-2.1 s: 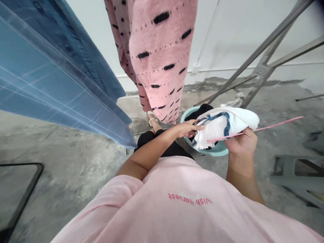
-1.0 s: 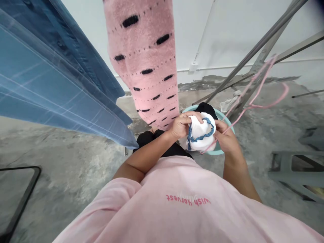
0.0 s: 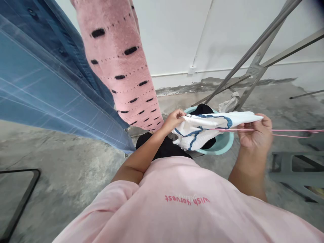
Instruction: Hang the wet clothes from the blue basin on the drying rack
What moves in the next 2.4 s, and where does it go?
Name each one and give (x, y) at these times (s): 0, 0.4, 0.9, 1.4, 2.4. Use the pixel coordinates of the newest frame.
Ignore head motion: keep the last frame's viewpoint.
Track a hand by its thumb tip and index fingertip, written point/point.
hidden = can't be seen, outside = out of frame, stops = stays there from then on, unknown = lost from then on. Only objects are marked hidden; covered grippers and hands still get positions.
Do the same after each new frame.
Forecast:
white top with blue trim: (208, 127) (207, 130) (206, 130) (204, 131) (185, 128)
pink wire hanger: (273, 132) (270, 139) (267, 137) (267, 138) (264, 137)
left hand: (185, 119)/(183, 117) (176, 128)/(182, 116) (184, 126)/(181, 123) (183, 123)/(181, 123) (179, 105)/(177, 109)
right hand: (253, 119)/(258, 116) (252, 119)/(256, 117) (250, 118)/(253, 117) (250, 120)/(256, 118) (241, 122)/(241, 119)

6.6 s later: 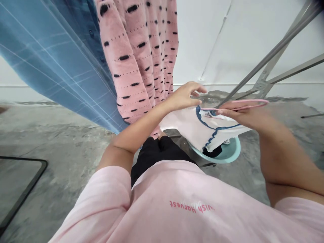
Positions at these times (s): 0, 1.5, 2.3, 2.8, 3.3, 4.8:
white top with blue trim: (202, 130) (201, 129) (210, 121) (212, 119) (217, 114) (229, 126)
pink wire hanger: (230, 108) (210, 97) (207, 102) (217, 81) (208, 67) hidden
left hand: (197, 101)/(203, 93) (170, 95)/(171, 95) (170, 100)/(173, 97) (167, 90)/(171, 86) (163, 84)/(164, 83) (167, 100)/(158, 86)
right hand: (216, 110)/(220, 113) (239, 114)/(229, 122) unknown

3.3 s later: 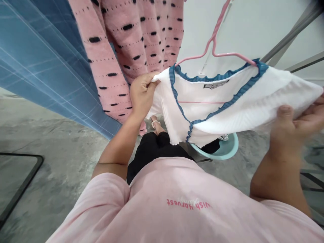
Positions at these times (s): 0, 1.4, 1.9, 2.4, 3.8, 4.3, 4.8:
white top with blue trim: (218, 111) (229, 124) (262, 77) outside (143, 42) stops
pink wire hanger: (210, 59) hidden hidden hidden outside outside hidden
left hand: (160, 78)/(161, 76) (164, 96)/(155, 79) (181, 120)/(182, 120) (172, 122)/(175, 127) (173, 127)/(175, 129) stops

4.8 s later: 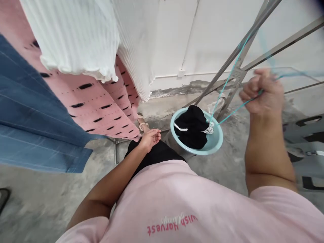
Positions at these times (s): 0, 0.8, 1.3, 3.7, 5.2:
turquoise wire hanger: (253, 78) (198, 113) (200, 107) (226, 124) (199, 113)
black garment with white lace collar: (193, 127) (192, 126) (192, 126) (212, 114) (179, 132)
left hand: (158, 129)/(159, 131) (184, 128)/(183, 129) (182, 132)/(181, 132) (171, 116)/(173, 115) (160, 114)/(167, 115)
right hand: (258, 69)/(258, 73) (191, 116)/(191, 115) (192, 111)/(193, 112) (247, 107)/(258, 106) (195, 117)/(191, 112)

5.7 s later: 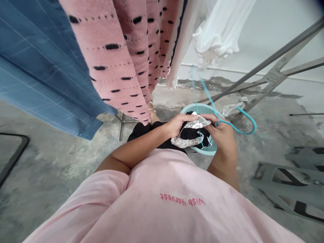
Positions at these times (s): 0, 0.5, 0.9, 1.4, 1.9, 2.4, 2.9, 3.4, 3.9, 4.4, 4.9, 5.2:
turquoise wire hanger: (213, 111) (242, 111) (244, 121) (240, 122) (251, 127) (276, 150) (261, 133) (253, 114) (263, 128) (234, 127) (221, 121) (219, 129)
black garment with white lace collar: (191, 132) (210, 121) (211, 121) (210, 120) (210, 120) (212, 124) (193, 122) (189, 124) (189, 123) (190, 125) (188, 123) (195, 128)
left hand: (197, 116)/(200, 119) (205, 130)/(197, 134) (194, 135)/(194, 133) (208, 140)/(203, 126) (195, 120)/(194, 121) (183, 116)/(188, 114) (184, 106)/(183, 106) (184, 101)/(184, 103) (189, 100)/(189, 105) (190, 100)/(191, 104) (177, 94)/(176, 98) (190, 108)/(193, 98)
right hand: (202, 122)/(204, 115) (227, 114)/(232, 110) (233, 115)/(244, 111) (227, 116)/(237, 113) (241, 116)/(252, 116) (262, 121)/(268, 128) (242, 117)/(250, 108) (249, 117)/(260, 112) outside/(286, 146) (240, 127)/(230, 128) (222, 122)/(219, 124) (210, 125)/(211, 129)

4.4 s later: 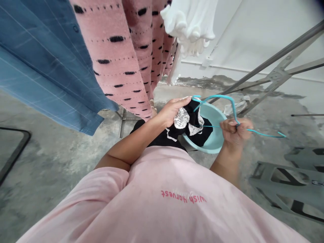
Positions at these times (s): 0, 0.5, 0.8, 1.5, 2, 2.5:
turquoise wire hanger: (235, 125) (223, 119) (220, 127) (222, 123) (213, 108) (211, 106)
black garment with white lace collar: (191, 123) (189, 121) (196, 126) (199, 131) (199, 124) (200, 124)
left hand: (192, 97)/(193, 102) (179, 91)/(178, 95) (192, 105)/(195, 95) (192, 115)/(191, 115) (184, 109)/(184, 106) (184, 108)/(185, 104)
right hand: (242, 125)/(231, 126) (223, 120)/(221, 122) (212, 123)/(212, 127) (214, 119)/(214, 123) (224, 117)/(223, 111) (238, 122)/(238, 118)

